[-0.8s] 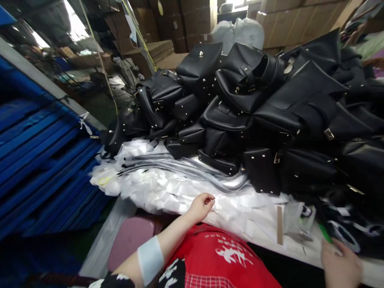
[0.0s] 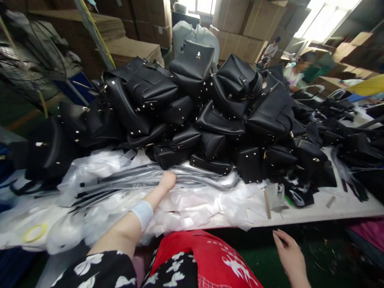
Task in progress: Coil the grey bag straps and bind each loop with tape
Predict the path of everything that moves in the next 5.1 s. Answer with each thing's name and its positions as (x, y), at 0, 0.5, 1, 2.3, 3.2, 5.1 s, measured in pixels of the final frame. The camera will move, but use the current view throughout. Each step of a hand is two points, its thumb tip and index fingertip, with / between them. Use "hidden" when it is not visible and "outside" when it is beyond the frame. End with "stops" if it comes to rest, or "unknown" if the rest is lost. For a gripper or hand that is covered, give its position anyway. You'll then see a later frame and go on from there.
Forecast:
grey plastic-sleeved bag strap: (170, 174) (249, 248) (297, 282) (242, 241) (269, 237) hidden
left hand: (179, 179)/(176, 180) outside (199, 243)/(190, 245) (195, 234)/(196, 243) (252, 249)/(242, 252) unknown
right hand: (273, 234)/(273, 233) (257, 204)/(250, 204) outside (285, 247)/(283, 258) (293, 222)/(290, 241) unknown

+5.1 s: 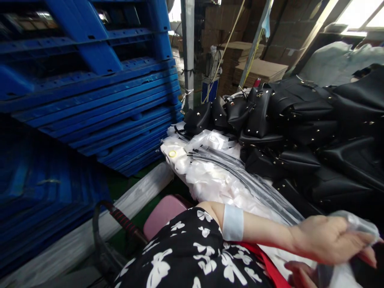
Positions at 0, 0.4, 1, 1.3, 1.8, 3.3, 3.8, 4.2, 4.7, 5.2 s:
grey plastic-sleeved bag strap: hidden (359, 270) (383, 222) outside (362, 252) outside outside outside hidden hidden

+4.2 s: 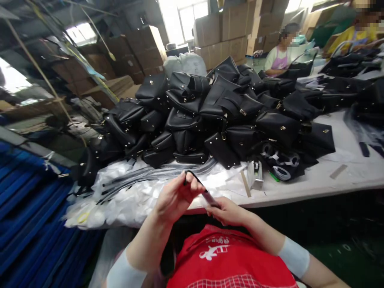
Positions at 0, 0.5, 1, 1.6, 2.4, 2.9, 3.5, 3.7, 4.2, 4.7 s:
grey plastic-sleeved bag strap: (201, 189) (226, 210) (214, 200) (233, 218) (217, 212) (217, 207) (213, 201) (215, 210) (208, 203) (214, 219)
left hand: (187, 173)/(189, 183) (229, 222)/(225, 229) (204, 177)/(211, 188) (235, 205)/(237, 230) (205, 188)/(218, 208) (209, 195)/(217, 223) (221, 201)/(214, 214) (213, 195)/(215, 222) (194, 187)/(207, 198) (208, 200)/(212, 198)
right hand: (206, 210)/(208, 217) (232, 218)/(236, 215) (216, 222)/(219, 233) (233, 215)/(224, 205) (216, 218)/(212, 214) (223, 196)/(223, 200) (221, 206)/(225, 213) (218, 201)/(224, 207) (214, 202)/(206, 197) (215, 216)/(210, 211)

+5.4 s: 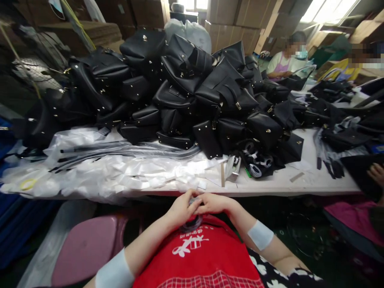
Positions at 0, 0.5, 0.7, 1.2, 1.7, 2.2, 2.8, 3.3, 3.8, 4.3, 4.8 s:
grey plastic-sleeved bag strap: (193, 213) (188, 214) (182, 215) (179, 218) (185, 217) (187, 219) (188, 216) (188, 218) (187, 218) (189, 197) (182, 193)
paper binding strip: (223, 174) (223, 174) (222, 169) (209, 171) (188, 210) (187, 210) (190, 199) (190, 205) (188, 207) (192, 190) (189, 180)
left hand: (199, 198)/(198, 196) (193, 198)/(193, 201) (184, 199)/(187, 202) (179, 198)/(184, 202) (187, 199)/(192, 202) (189, 207)/(194, 207) (189, 202)/(191, 205) (192, 200)/(189, 205) (195, 207)/(191, 207) (191, 186)/(191, 182) (183, 182)/(180, 179)
right hand: (194, 214)/(192, 211) (199, 192)/(199, 197) (216, 178)/(218, 178) (218, 177)/(218, 181) (194, 213)/(199, 217) (187, 199)/(192, 201) (190, 196)/(191, 200) (190, 200)/(193, 202) (189, 203)/(191, 203) (195, 202)/(189, 184) (245, 177)/(243, 173)

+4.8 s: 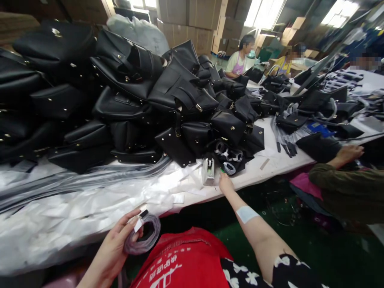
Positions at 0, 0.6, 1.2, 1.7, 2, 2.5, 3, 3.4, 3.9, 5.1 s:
grey plastic-sleeved bag strap: (143, 233) (150, 228) (172, 237) (175, 237) (178, 241) (182, 246) (182, 245) (176, 235) (165, 221) (155, 239)
paper binding strip: (139, 224) (145, 216) (171, 225) (172, 221) (173, 222) (177, 227) (178, 226) (175, 225) (175, 224) (155, 228)
small green lighter: (223, 170) (221, 172) (187, 207) (191, 204) (187, 204) (188, 212) (186, 213) (191, 211) (185, 215) (220, 171)
left hand: (141, 219)/(140, 212) (147, 209)/(153, 208) (173, 216)/(175, 215) (176, 215)/(176, 216) (177, 215)/(178, 222) (180, 222)/(181, 229) (180, 221)/(181, 227) (178, 219)/(175, 218) (176, 228)/(177, 217) (157, 221)/(158, 218)
right hand: (221, 180)/(218, 175) (224, 175)/(224, 175) (176, 218)/(177, 215) (187, 203)/(183, 203) (191, 206)/(183, 211) (190, 205)/(190, 223) (187, 209)/(183, 222) (193, 204)/(192, 223) (187, 210)/(183, 224) unknown

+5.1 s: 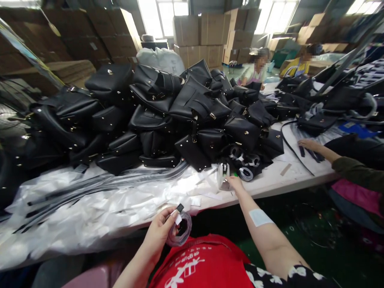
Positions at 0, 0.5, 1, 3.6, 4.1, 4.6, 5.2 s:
grey plastic-sleeved bag strap: (179, 228) (181, 225) (187, 220) (235, 154) hidden hidden hidden
paper binding strip: (178, 218) (181, 218) (189, 213) hidden hidden hidden hidden
piece of clear tape: hidden (221, 191) (192, 210) hidden hidden hidden hidden
black cloth holding coiled straps: (246, 163) (246, 163) (246, 163) (246, 163) (244, 166) (252, 150) (269, 148)
left hand: (180, 212)/(180, 211) (183, 209)/(182, 209) (189, 207)/(187, 205) unknown

